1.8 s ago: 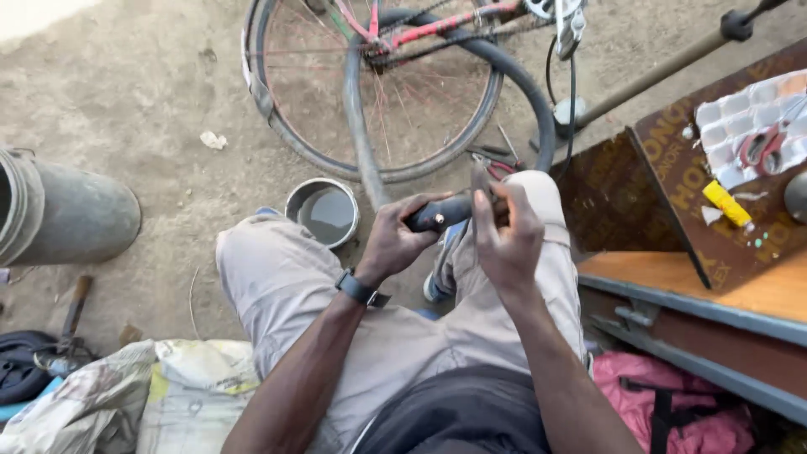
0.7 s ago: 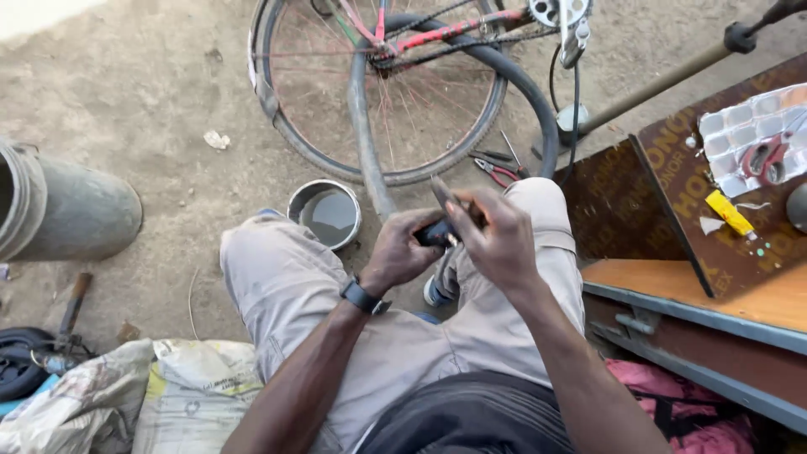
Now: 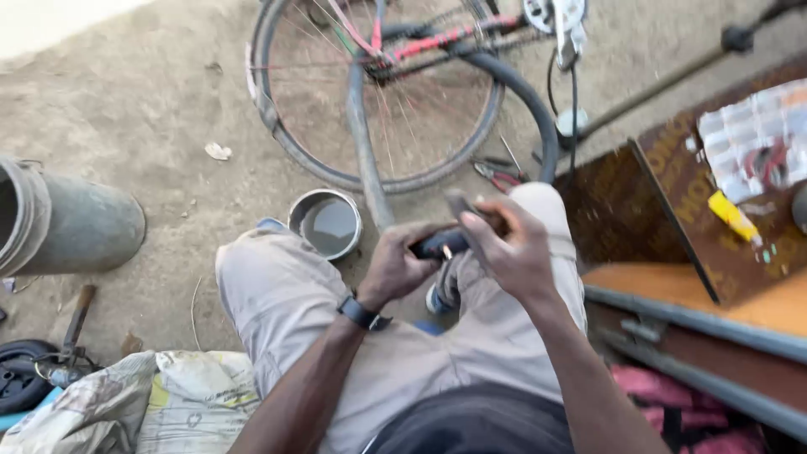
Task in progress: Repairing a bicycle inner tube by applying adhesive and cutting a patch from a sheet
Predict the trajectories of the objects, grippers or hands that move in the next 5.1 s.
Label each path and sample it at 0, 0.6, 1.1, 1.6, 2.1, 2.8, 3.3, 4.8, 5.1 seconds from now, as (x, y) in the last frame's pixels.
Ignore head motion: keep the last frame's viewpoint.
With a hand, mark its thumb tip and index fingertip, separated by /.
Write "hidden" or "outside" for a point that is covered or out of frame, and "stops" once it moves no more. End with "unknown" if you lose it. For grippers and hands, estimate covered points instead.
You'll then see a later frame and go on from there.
black bicycle inner tube: (444, 243) (439, 246) (434, 246) (435, 245) (440, 247) (447, 233) (451, 228) (451, 234) (446, 241)
flat metal file: (460, 209) (446, 212) (451, 233) (453, 238) (450, 212) (458, 251) (475, 263) (485, 177) (470, 199)
right hand: (468, 213)/(474, 208) (451, 219)/(455, 211) (454, 242)/(460, 236) (456, 241)/(465, 240) (456, 220)/(460, 218) (461, 256)/(465, 252) (479, 274)/(483, 264) (490, 182)/(495, 190) (471, 207)/(479, 211)

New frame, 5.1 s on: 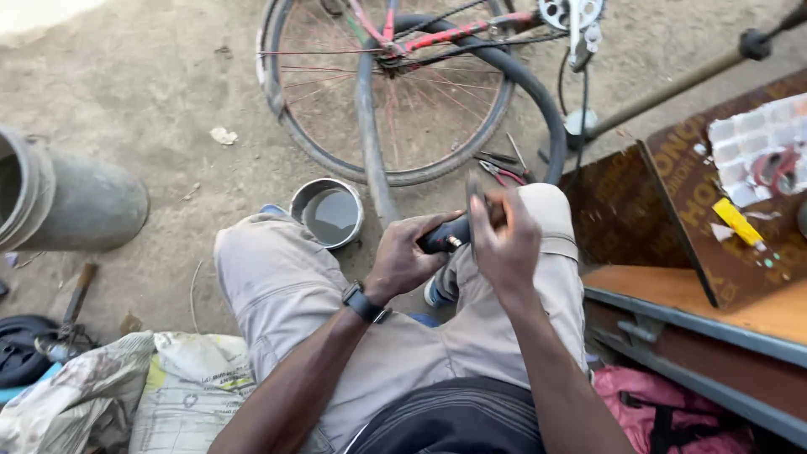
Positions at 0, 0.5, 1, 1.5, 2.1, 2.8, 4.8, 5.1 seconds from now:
black bicycle inner tube: (449, 233) (456, 221) (456, 207) (462, 220) (453, 224) (446, 256) hidden hidden
flat metal file: (475, 192) (515, 171) (644, 225) (790, 194) (796, 222) hidden hidden hidden
yellow glue tube: (738, 222) (738, 222) (738, 222) (738, 222) (738, 218) outside hidden hidden
left hand: (446, 254)/(463, 213) (444, 247)/(458, 206) (437, 232)/(458, 197) (440, 238)/(440, 221) (435, 249)/(434, 223) (428, 286)/(428, 258) unknown
right hand: (476, 200)/(484, 205) (522, 170)/(523, 176) (655, 233)/(656, 228) (805, 207)/outside (738, 235)/(763, 226) (806, 258)/outside unknown

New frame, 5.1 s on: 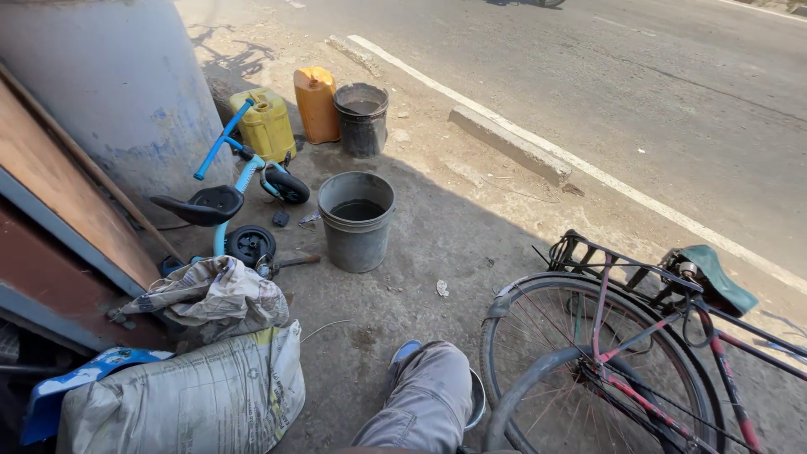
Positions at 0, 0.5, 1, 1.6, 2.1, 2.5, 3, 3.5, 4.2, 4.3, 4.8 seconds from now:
black bicycle inner tube: hidden hidden (526, 383) outside outside outside outside outside outside stops

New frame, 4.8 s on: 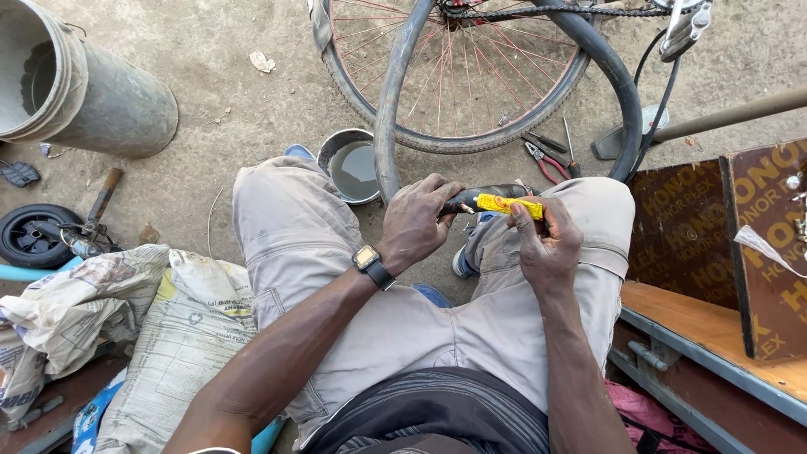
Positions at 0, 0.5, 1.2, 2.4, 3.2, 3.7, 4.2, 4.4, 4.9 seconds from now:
black bicycle inner tube: (467, 199) (464, 200) (463, 201) (479, 186) (461, 192) (454, 193) (464, 191) stops
yellow glue tube: (508, 206) (505, 207) (504, 205) (509, 214) (500, 210) (496, 210) (493, 222) (506, 216) (492, 217)
left hand: (452, 217)/(462, 191) (452, 217)/(461, 191) (452, 218)/(461, 191) (459, 205)/(467, 173) (453, 208)/(464, 179) stops
right hand: (518, 200)/(521, 199) (511, 200)/(514, 198) (511, 200)/(512, 200) (515, 231)/(518, 211) (493, 217)/(502, 210) (488, 218)/(495, 209) (486, 226)/(492, 219) (498, 222)/(504, 217) (486, 219)/(493, 212)

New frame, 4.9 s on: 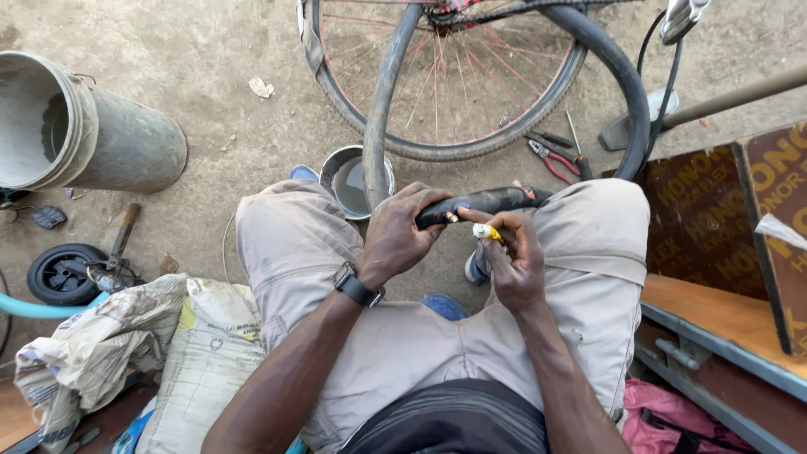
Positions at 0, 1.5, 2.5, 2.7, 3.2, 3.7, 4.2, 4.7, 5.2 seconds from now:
yellow glue tube: (487, 232) (486, 227) (487, 235) (490, 229) (485, 220) (477, 245) (479, 237) (472, 248) (481, 244)
right hand: (481, 234)/(487, 227) (481, 233)/(484, 227) (481, 240)/(486, 237) (484, 237)/(489, 231) (478, 230)/(482, 221) (474, 246)/(476, 239) (478, 243)/(480, 238) (468, 248)/(469, 240) (479, 248)/(480, 245)

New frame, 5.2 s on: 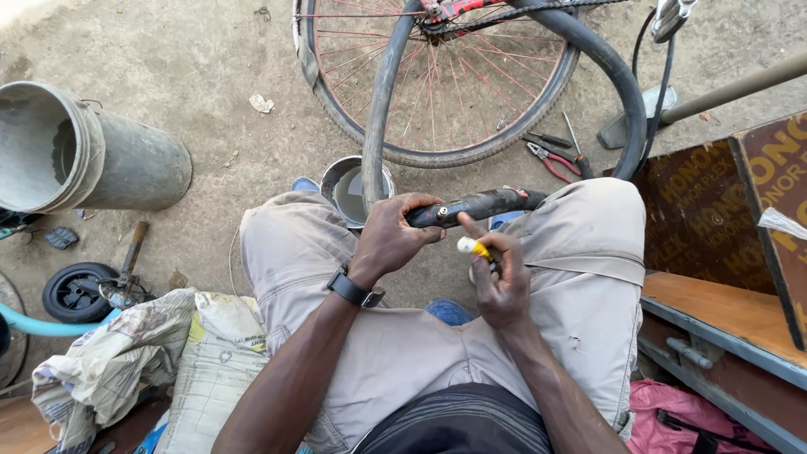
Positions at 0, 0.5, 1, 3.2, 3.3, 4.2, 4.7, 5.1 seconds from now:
black bicycle inner tube: (456, 211) (453, 211) (446, 224) hidden hidden (456, 234) (431, 215) (421, 237)
yellow glue tube: (475, 248) (477, 245) (483, 233) hidden hidden (515, 238) (534, 227) (524, 221)
right hand: (473, 252)/(474, 249) (470, 250)/(475, 240) (475, 241)/(481, 229) unknown

